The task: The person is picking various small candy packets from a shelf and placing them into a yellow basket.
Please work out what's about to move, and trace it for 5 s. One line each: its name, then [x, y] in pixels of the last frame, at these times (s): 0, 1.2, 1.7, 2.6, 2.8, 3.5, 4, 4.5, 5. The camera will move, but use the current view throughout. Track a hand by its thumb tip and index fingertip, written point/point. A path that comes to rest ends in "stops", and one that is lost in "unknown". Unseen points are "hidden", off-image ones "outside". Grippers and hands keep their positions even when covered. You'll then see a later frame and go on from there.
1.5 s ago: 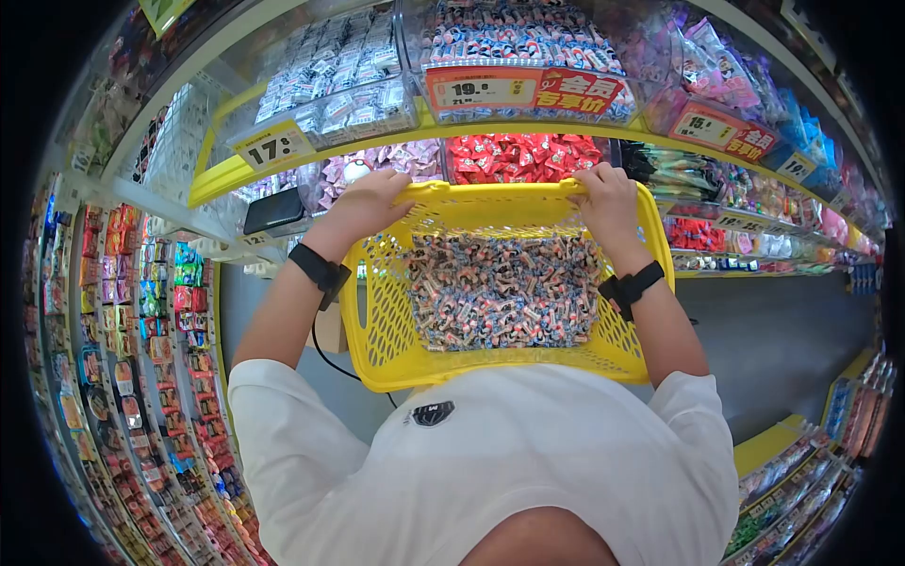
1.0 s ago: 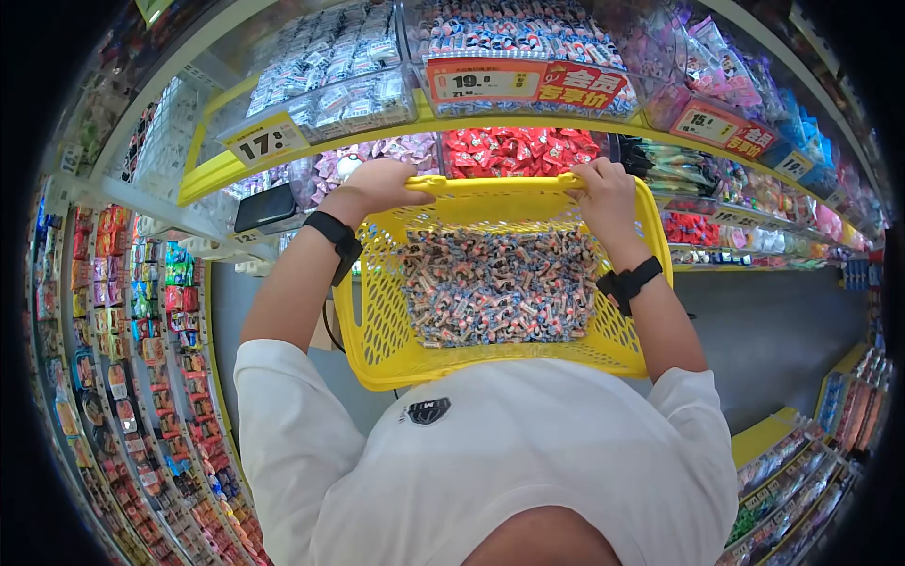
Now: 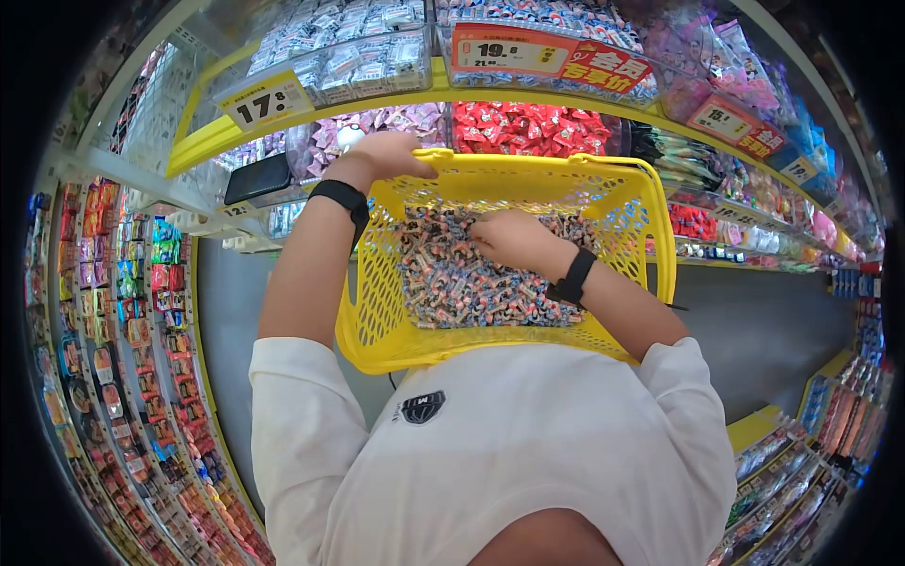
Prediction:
small blue and white wrapped candy: hidden hidden [453, 236] outside outside outside outside hidden hidden
right hand: [481, 247]/[483, 242] [461, 261]/[452, 259] [463, 246]/[454, 239] outside outside outside outside outside outside

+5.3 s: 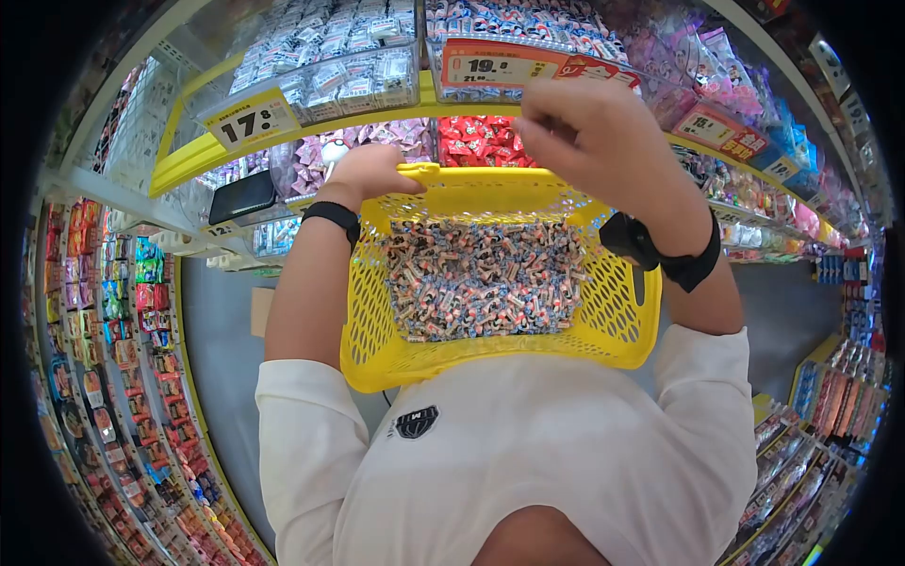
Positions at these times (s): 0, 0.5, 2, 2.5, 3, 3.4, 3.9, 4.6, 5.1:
small blue and white wrapped candy: hidden hidden [455, 233] [520, 101] outside outside outside [484, 5] hidden
right hand: [523, 131]/[537, 127] [475, 264]/[469, 261] [463, 239]/[455, 232] [519, 118]/[506, 95] outside outside outside/[489, 5] [469, 4]/[477, 16] outside

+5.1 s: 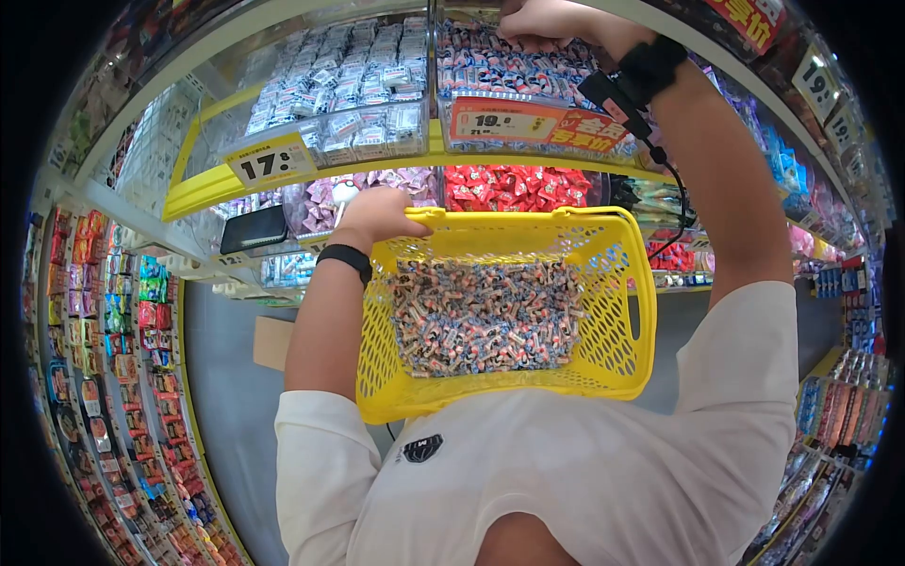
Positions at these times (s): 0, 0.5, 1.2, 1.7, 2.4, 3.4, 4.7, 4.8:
small blue and white wrapped candy: hidden hidden hidden hidden [467, 308] [492, 224] [510, 39] [507, 45]
right hand: [500, 35]/[512, 46] [537, 136]/[548, 132] [474, 308]/[459, 297] [475, 315]/[464, 305] [485, 313]/[471, 310] [486, 240]/[474, 223] [495, 26]/[502, 43] [490, 37]/[499, 51]

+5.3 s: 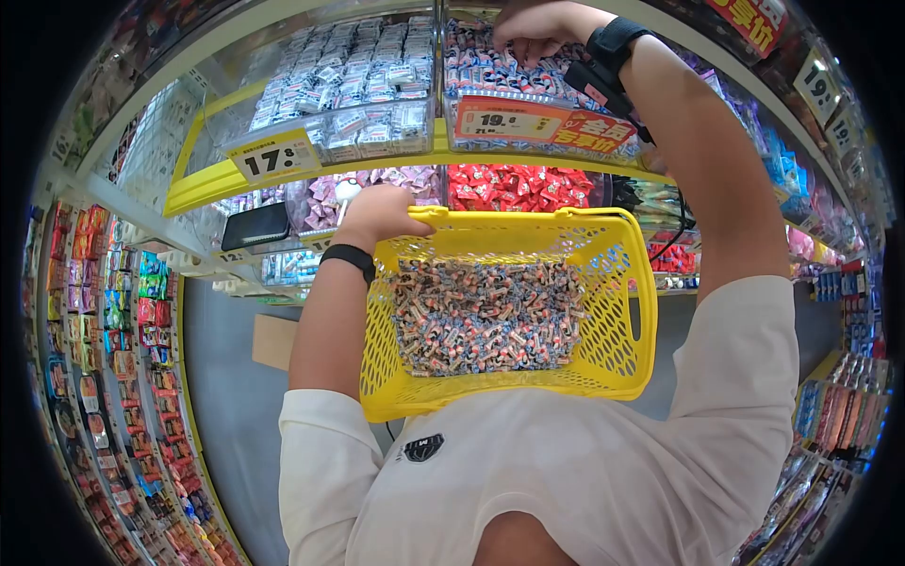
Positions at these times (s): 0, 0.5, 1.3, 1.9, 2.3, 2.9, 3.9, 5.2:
small blue and white wrapped candy: hidden hidden hidden hidden hidden [465, 308] [532, 167] [527, 45]
right hand: [492, 46]/[499, 57] [493, 43]/[502, 54] [556, 150]/[567, 152] [462, 296]/[464, 294] [464, 312]/[453, 302] [471, 313]/[465, 312] [548, 195]/[533, 185] [513, 35]/[528, 52]

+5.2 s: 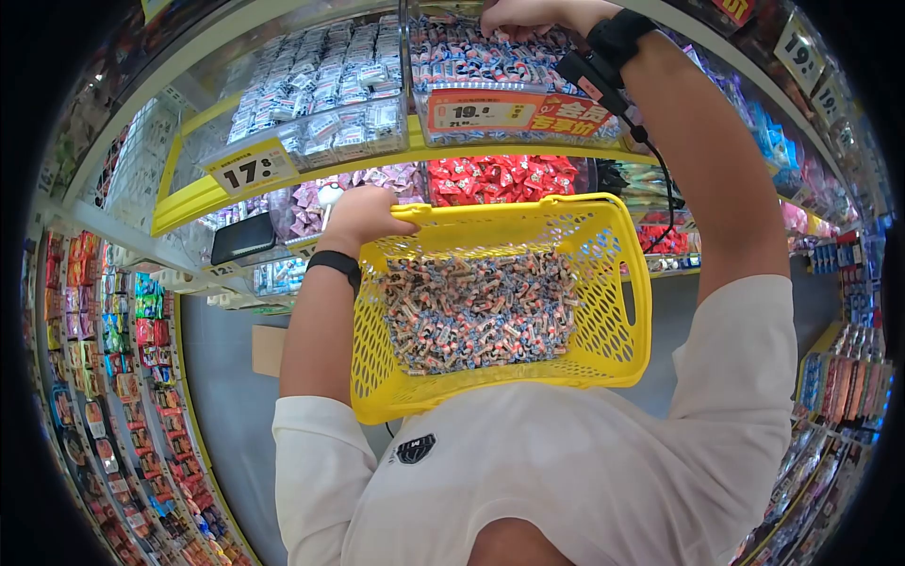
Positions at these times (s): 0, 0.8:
right hand: [483, 26]/[499, 41] [479, 44]/[486, 54]

